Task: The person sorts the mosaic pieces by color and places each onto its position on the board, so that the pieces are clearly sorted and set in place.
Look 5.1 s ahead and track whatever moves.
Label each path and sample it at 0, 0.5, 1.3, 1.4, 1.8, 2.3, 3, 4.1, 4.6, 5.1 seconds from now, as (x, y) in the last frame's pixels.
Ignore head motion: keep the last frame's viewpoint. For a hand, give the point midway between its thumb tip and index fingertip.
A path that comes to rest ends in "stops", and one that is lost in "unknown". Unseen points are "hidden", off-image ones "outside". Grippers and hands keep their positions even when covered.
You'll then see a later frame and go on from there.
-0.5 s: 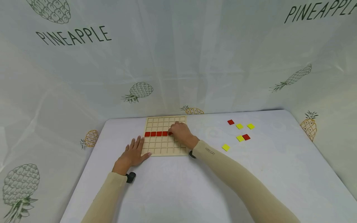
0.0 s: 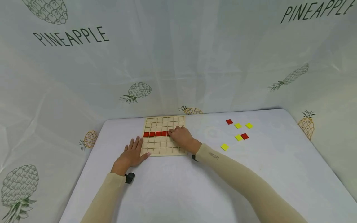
red square tile: (244, 136) (244, 136) (244, 136) (244, 136) hidden hidden hidden (216, 132) (196, 133) (183, 135)
right hand: (173, 137) (173, 137) (205, 134) (210, 135) (227, 137) (242, 139) (247, 139) (219, 134) (197, 135) (184, 136)

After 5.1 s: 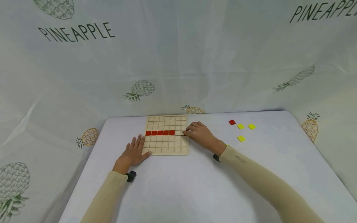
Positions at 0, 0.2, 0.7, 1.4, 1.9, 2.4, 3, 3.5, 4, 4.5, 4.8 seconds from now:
red square tile: (185, 134) (182, 135) (178, 132) stops
right hand: (186, 136) (182, 137) (177, 134) (177, 135) (180, 137) (202, 135) (227, 128) (232, 125) stops

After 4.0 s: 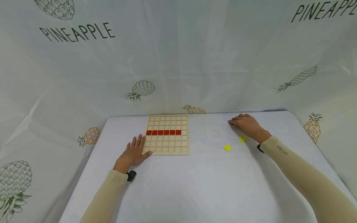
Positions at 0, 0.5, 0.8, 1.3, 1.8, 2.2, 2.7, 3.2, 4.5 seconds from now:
red square tile: (231, 123) (231, 125) (229, 126) (214, 128) (202, 131) (194, 132) (186, 132) stops
right hand: (234, 125) (236, 127) (234, 127) (217, 129) (205, 132) (196, 133) (188, 133) (184, 134) (203, 145)

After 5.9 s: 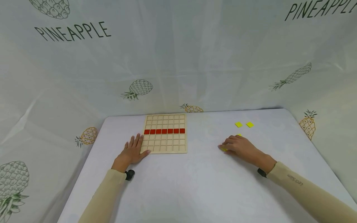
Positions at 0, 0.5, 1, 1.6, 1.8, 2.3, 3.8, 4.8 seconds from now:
yellow square tile: (224, 149) (221, 148) (206, 141) (181, 139) (174, 137) (157, 136) (145, 136) (144, 137)
right hand: (225, 151) (221, 151) (206, 146) (182, 140) (173, 140) (154, 139) (143, 137) (146, 139)

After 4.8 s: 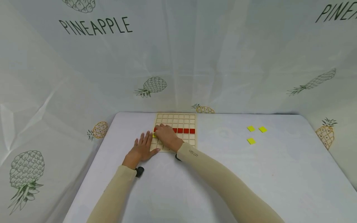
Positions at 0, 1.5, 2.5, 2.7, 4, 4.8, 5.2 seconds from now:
yellow square tile: (252, 141) (252, 141) (252, 141) (248, 141) (231, 137) (201, 135) (185, 138)
right hand: (157, 137) (208, 141) (251, 144) (252, 144) (233, 141) (202, 140) (185, 142)

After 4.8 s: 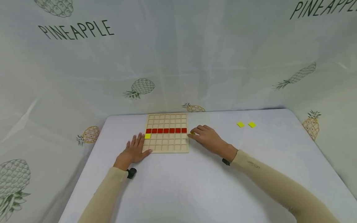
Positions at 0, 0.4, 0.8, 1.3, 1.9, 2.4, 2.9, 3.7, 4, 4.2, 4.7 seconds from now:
yellow square tile: (192, 134) (176, 138) (166, 139) (155, 137) stops
right hand: (193, 139) (176, 142) (165, 142) (154, 139) (150, 137) (150, 138) (154, 141) (172, 135) (195, 133) (209, 133) (234, 130)

